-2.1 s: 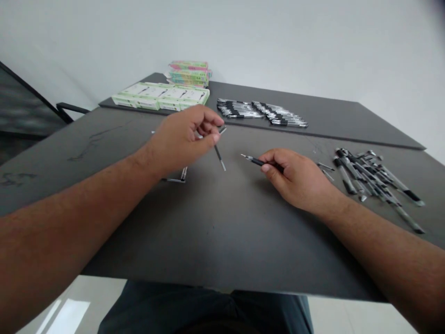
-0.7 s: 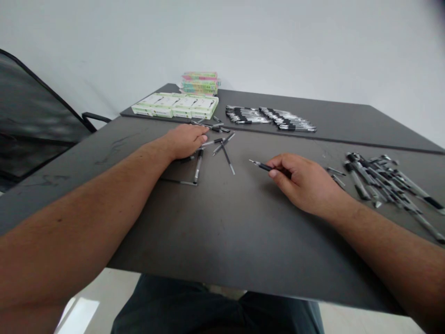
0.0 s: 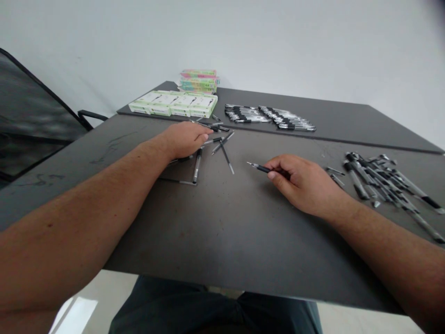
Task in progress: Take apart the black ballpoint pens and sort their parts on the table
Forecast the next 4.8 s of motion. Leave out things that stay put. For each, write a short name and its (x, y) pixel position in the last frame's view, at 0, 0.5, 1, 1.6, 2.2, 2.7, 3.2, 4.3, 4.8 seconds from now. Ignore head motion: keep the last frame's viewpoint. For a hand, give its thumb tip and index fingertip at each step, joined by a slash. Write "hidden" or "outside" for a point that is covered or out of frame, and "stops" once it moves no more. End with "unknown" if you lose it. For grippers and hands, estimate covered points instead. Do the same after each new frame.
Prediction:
silver cone pen tip: hidden hidden hidden hidden hidden (236, 160) (242, 167) (248, 170) (249, 173)
clear pen with black end: (197, 165) (197, 165) (197, 165) (206, 166) (210, 166) hidden hidden hidden hidden

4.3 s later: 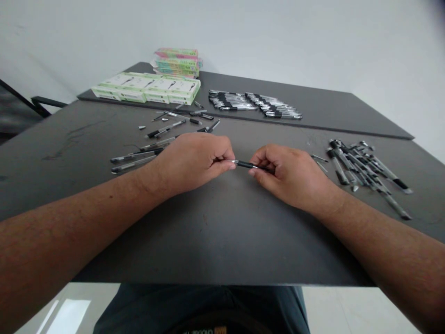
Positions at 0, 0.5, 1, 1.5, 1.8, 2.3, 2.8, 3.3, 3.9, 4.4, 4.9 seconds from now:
black ballpoint pen: (251, 166) (250, 168) (250, 169) (251, 170) (250, 170) (250, 170) (249, 171) (249, 175) (252, 167) stops
silver cone pen tip: (233, 161) (234, 165) (234, 165) (234, 166) (234, 166) (235, 167) (235, 168) (238, 174) (235, 163) (233, 165) (232, 161)
left hand: (230, 162)/(227, 162) (229, 164)/(227, 165) (229, 164)/(228, 166) (230, 166)/(228, 166) (230, 166)/(228, 166) (231, 165)/(230, 168) (231, 168)/(227, 171) (233, 173)/(227, 178) (229, 163)/(225, 167) (227, 165)/(225, 170) (206, 141)/(207, 136)
right hand: (253, 172)/(250, 169) (250, 172)/(248, 173) (249, 172)/(248, 177) (248, 177)/(248, 176) (249, 175)/(247, 176) (248, 173)/(247, 179) (249, 175)/(244, 177) (246, 177)/(240, 178) (252, 171)/(246, 174) stops

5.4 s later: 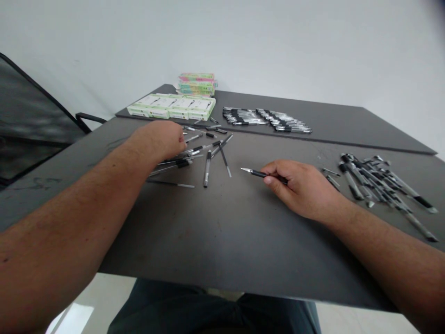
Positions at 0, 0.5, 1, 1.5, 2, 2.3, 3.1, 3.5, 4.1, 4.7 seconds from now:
black ballpoint pen: (265, 175) (264, 177) (267, 170) (266, 170) (264, 173) (264, 173) (264, 175) (275, 158) (299, 129) (288, 123)
clear pen cap with black clip: hidden hidden (224, 151) (234, 164) (244, 170) (245, 171) (246, 173) (255, 154) hidden hidden
left hand: (184, 147)/(176, 148) (183, 150)/(176, 153) (215, 152)/(218, 151) (227, 165)/(233, 164) (236, 172)/(240, 169) (236, 172)/(238, 170) (237, 174)/(237, 175) (237, 164)/(236, 158) (236, 165)/(238, 164) (234, 166)/(238, 168)
right hand: (266, 180)/(259, 180) (266, 181)/(259, 181) (269, 174)/(261, 173) (270, 173)/(260, 172) (266, 177)/(258, 175) (266, 177)/(257, 176) (265, 179)/(257, 180) (279, 160)/(270, 162) (302, 132)/(298, 132) (292, 127)/(290, 128)

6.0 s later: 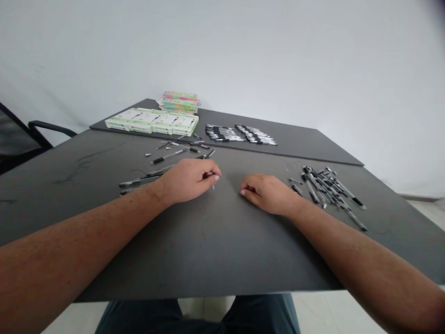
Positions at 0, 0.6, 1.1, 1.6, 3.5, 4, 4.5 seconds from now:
clear pen barrel with black grip: hidden (185, 164) (185, 164) (191, 162) (253, 184) stops
left hand: (215, 178)/(217, 180) (171, 140)/(179, 131) (184, 151)/(186, 148) (187, 163)/(188, 162) unknown
right hand: (243, 192)/(241, 194) (243, 203)/(243, 207) (243, 204)/(244, 207) (243, 203)/(244, 207) (248, 171)/(246, 184) (250, 172)/(248, 184) (246, 175)/(249, 188)

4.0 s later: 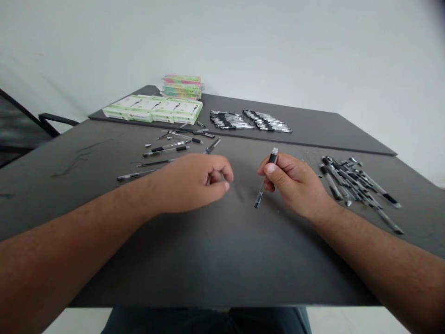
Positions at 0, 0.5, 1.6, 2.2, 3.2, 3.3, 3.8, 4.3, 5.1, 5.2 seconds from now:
clear pen barrel with black grip: (266, 177) (265, 181) (261, 188) (257, 190) (251, 189) (252, 191) (237, 186) (237, 188) stops
thin ink refill: hidden hidden (217, 164) (218, 152) (241, 167) (243, 165) (231, 161) stops
left hand: (222, 191)/(225, 187) (226, 183)/(218, 177) (215, 167)/(224, 169) (222, 156)/(217, 153) (241, 186)/(245, 180) (244, 189)/(247, 188) (240, 179)/(240, 183) stops
right hand: (261, 164)/(258, 177) (257, 169)/(259, 183) (248, 177)/(262, 189) (249, 191)/(237, 194) (242, 192)/(244, 199) (240, 193)/(242, 198) (266, 164)/(262, 165) (320, 175)/(317, 175) (317, 186)/(311, 188) (315, 185)/(311, 189)

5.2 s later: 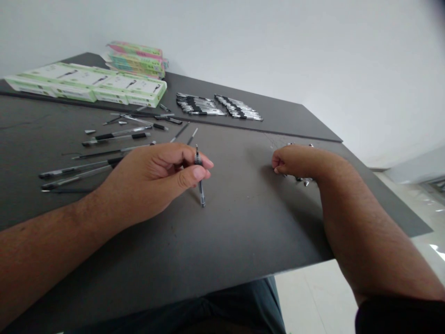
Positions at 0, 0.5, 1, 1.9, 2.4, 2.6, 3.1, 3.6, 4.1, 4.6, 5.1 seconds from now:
clear pen barrel with black grip: (200, 181) (200, 181) (194, 173) (198, 176) (198, 179) (199, 180) (200, 181) (200, 181) (203, 183) (201, 182) (196, 180)
thin ink refill: (197, 151) (197, 152) (212, 161) (224, 168) hidden hidden hidden hidden hidden hidden hidden
silver cone pen tip: hidden hidden hidden (232, 166) (223, 174) (222, 176) (226, 177) (223, 178) (222, 182) (219, 179) (222, 176)
left hand: (204, 169)/(207, 169) (206, 171)/(208, 171) (205, 171)/(211, 172) (202, 175)/(216, 172) (204, 179)/(218, 174) (206, 179)/(218, 175) (206, 181)/(219, 178) (206, 182)/(219, 179) (206, 184)/(218, 182) (201, 182)/(211, 182) (202, 181)/(212, 179)
right hand: (281, 171)/(277, 175) (275, 169)/(275, 172) (260, 159)/(259, 160) (232, 169)/(227, 168) (222, 174)/(221, 178) (220, 176)/(226, 182) (219, 182)/(225, 183) (219, 181)/(226, 187) (221, 183)/(225, 189) (216, 184)/(222, 187) (258, 147)/(264, 154)

